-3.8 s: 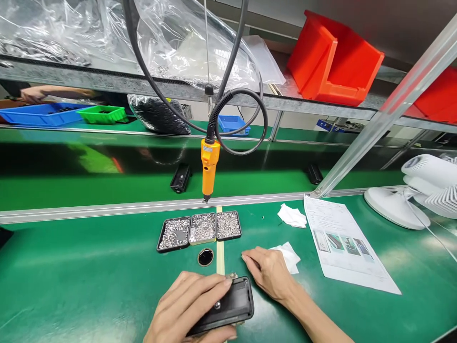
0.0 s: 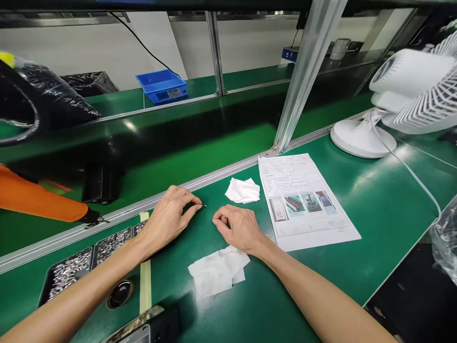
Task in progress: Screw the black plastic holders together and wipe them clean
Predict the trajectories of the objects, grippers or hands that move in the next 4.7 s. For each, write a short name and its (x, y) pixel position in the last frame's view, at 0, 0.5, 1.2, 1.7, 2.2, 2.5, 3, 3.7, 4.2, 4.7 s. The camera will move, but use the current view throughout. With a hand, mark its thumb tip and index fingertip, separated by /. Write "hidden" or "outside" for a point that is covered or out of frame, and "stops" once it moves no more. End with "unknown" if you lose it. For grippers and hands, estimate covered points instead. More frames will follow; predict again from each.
white wiping cloth: (218, 271) (218, 271) (218, 271) (218, 271) (218, 271) (216, 276) (196, 263) (186, 287) (207, 279) (200, 287)
small silver screw: (205, 205) (206, 206) (202, 205) (198, 204) (168, 216) (139, 258) (168, 266) hidden hidden hidden
left hand: (201, 204)/(201, 206) (206, 204)/(204, 205) (206, 204)/(205, 206) (197, 201)/(192, 204) (165, 216)/(167, 226) (138, 239)/(145, 248) (158, 266)/(168, 273) (173, 272)/(179, 271) (184, 275)/(183, 266) (169, 268)/(175, 271)
right hand: (219, 220)/(219, 223) (218, 220)/(217, 224) (218, 219)/(217, 223) (218, 219)/(217, 224) (211, 239)/(213, 243) (214, 270)/(210, 266) (189, 246)/(202, 242) (181, 270)/(184, 257) (187, 255)/(189, 266) (182, 269)/(184, 266)

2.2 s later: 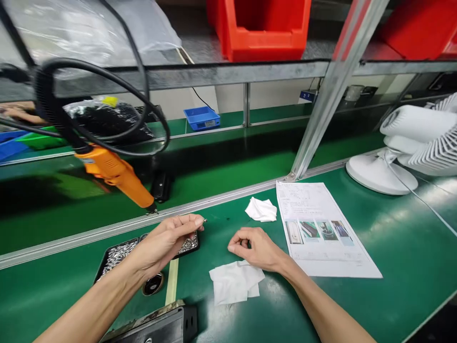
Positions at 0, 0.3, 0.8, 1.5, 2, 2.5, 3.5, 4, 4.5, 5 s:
white wiping cloth: (236, 282) (231, 286) (223, 264) (216, 280) (232, 277) (227, 283) (229, 259) (236, 261) (242, 238) (240, 256)
small silver screw: (204, 220) (186, 248) (206, 258) hidden hidden hidden hidden hidden (223, 275) (223, 275)
left hand: (204, 219)/(202, 229) (188, 232)/(190, 241) (202, 254)/(204, 265) (210, 263)/(213, 264) (217, 267)/(217, 260) (207, 259)/(209, 264) (211, 254)/(214, 253) (211, 253)/(213, 256) (209, 255)/(212, 258) (210, 258)/(210, 260)
right hand: (231, 249)/(232, 253) (230, 279)/(228, 274) (222, 245)/(227, 247) (217, 261)/(215, 255) (222, 251)/(219, 264) (218, 261)/(214, 263) (222, 245)/(225, 260) (231, 244)/(228, 248) (245, 223)/(244, 229) (233, 248)/(232, 252)

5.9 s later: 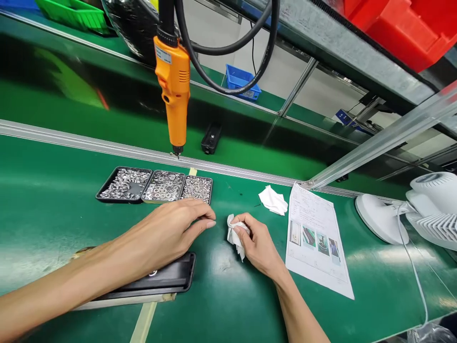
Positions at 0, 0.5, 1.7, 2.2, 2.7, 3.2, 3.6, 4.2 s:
white wiping cloth: (236, 236) (211, 237) (236, 232) (237, 284) (243, 271) (234, 275) (232, 278) (231, 290)
small silver screw: (235, 243) (235, 243) (206, 244) (213, 250) (221, 256) hidden hidden hidden
left hand: (215, 219)/(213, 224) (178, 215)/(177, 223) (207, 242)/(203, 247) (225, 265)/(233, 275) (224, 247)/(219, 256) (234, 246)/(231, 251) (224, 253)/(243, 246) (209, 254)/(234, 249)
right hand: (236, 225)/(231, 227) (214, 232)/(206, 229) (238, 220)/(234, 218) (233, 276)/(233, 256) (245, 249)/(240, 242) (236, 256)/(232, 235) (236, 256)/(226, 241) (225, 259)/(216, 258)

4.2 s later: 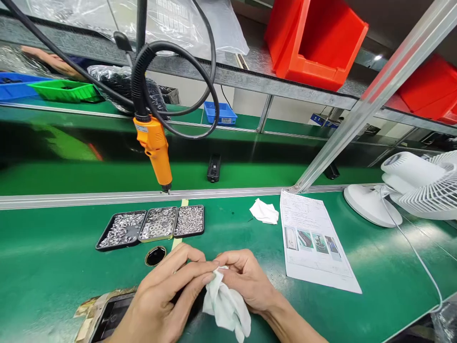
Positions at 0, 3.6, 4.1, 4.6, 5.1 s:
white wiping cloth: (226, 304) (238, 232) (229, 235) (217, 231) (217, 238)
right hand: (215, 275)/(210, 278) (237, 221)/(244, 204) (231, 238)/(227, 227) (220, 234)/(214, 234) (225, 227)/(224, 234)

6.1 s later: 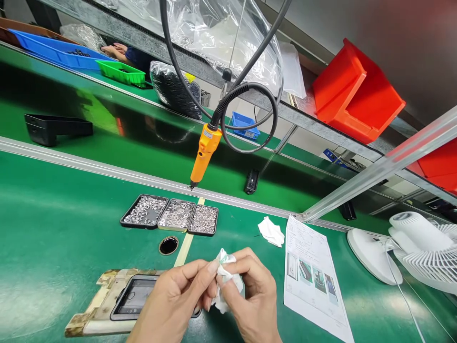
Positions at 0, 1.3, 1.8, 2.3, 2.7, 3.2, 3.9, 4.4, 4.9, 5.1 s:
white wiping cloth: (227, 281) (230, 284) (238, 271) (232, 284) (240, 264) (233, 271) (236, 287) (236, 283) stops
left hand: (220, 260)/(214, 296) (221, 261)/(213, 296) (224, 262)/(216, 296) (220, 260)/(211, 296) (219, 262)/(212, 298) (217, 262)/(214, 296) (216, 280)/(224, 286) (216, 264)/(208, 290) (218, 262)/(210, 291) (220, 263)/(207, 295)
right hand: (223, 275)/(222, 277) (225, 267)/(224, 271) (232, 267)/(232, 267) (226, 264)/(223, 273) (235, 260)/(236, 265) (234, 258)/(229, 262) (218, 291)/(225, 284) (234, 272)/(236, 278) (227, 268)/(222, 268) (223, 275)/(220, 273)

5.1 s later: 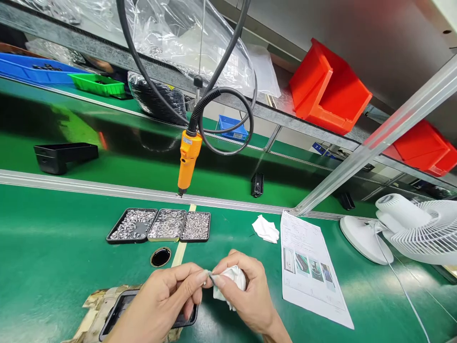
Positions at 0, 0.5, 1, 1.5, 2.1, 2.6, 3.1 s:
white wiping cloth: (229, 284) (232, 282) (231, 284) (230, 288) (227, 289) (218, 297) (232, 267)
left hand: (211, 267)/(202, 301) (216, 275)/(200, 305) (217, 269)/(204, 303) (210, 275)/(195, 306) (204, 276)/(190, 309) (208, 292)/(188, 318) (191, 265)/(187, 292)
right hand: (216, 278)/(213, 277) (211, 279)/(212, 277) (210, 282)/(211, 283) (208, 286)/(209, 286) (203, 286)/(203, 278) (203, 288)/(201, 289) (228, 250)/(225, 258)

